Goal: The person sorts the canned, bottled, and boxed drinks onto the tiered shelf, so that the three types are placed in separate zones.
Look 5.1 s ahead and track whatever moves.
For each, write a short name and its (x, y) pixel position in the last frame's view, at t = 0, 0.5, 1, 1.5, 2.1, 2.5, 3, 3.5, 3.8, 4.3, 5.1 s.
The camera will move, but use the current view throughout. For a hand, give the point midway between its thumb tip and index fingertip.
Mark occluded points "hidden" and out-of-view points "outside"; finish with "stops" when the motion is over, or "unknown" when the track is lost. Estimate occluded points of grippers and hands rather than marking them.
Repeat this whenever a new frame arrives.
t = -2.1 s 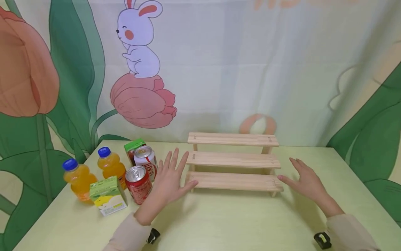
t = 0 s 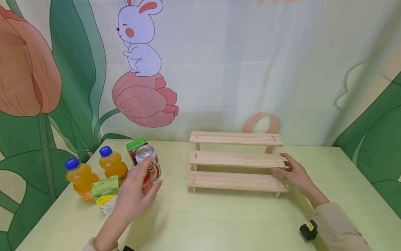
red drink can: (145, 184) (145, 184) (143, 184) (143, 183) (142, 184) (142, 185) (145, 186) (150, 187) (152, 185) (155, 182) (163, 174)
left hand: (160, 166) (150, 165) (144, 163) (145, 167) (146, 171) (147, 172) (150, 174) (154, 173) (155, 171) (158, 169) (165, 159)

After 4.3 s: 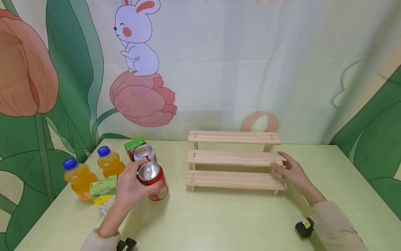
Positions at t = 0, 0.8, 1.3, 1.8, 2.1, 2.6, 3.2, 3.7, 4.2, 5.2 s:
red drink can: (154, 181) (162, 171) (166, 164) (173, 163) (177, 160) (184, 157) (189, 154) (192, 151) (199, 146) (209, 139)
left hand: (156, 168) (164, 158) (168, 151) (175, 150) (180, 147) (186, 144) (190, 142) (195, 139) (201, 134) (212, 128)

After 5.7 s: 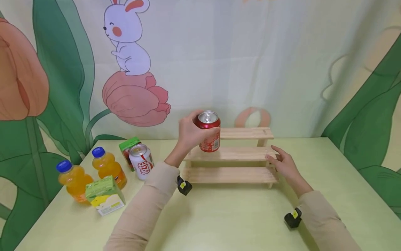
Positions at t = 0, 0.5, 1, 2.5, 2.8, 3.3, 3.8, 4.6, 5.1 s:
red drink can: (209, 131) (212, 121) (218, 119) (240, 118) (243, 118) stops
left hand: (212, 120) (215, 109) (221, 109) (241, 107) (245, 108) (246, 107) (244, 108) (233, 111) (231, 114)

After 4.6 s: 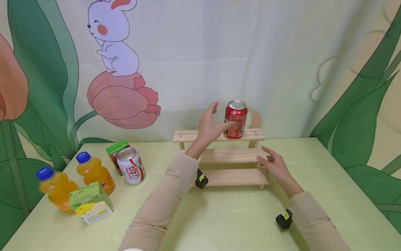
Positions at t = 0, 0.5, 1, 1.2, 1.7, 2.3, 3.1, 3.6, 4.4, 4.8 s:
left hand: (224, 112) (222, 115) (219, 119) (218, 120) (211, 124) (205, 129) (190, 137) (181, 144) (167, 150) (154, 151)

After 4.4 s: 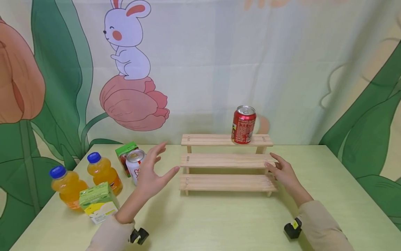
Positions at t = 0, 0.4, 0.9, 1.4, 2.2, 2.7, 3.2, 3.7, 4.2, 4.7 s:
left hand: (175, 153) (163, 154) (149, 154) (144, 159) (140, 157) (141, 155) (144, 156) (145, 156) (147, 157) (149, 155)

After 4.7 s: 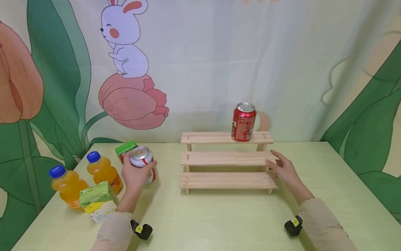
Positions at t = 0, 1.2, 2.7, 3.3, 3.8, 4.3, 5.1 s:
white can with red lettering: (144, 165) (154, 155) (175, 142) (182, 134) (189, 129) (192, 124) (198, 121)
left hand: (149, 153) (159, 144) (179, 131) (187, 124) (193, 119) (196, 116) (202, 112)

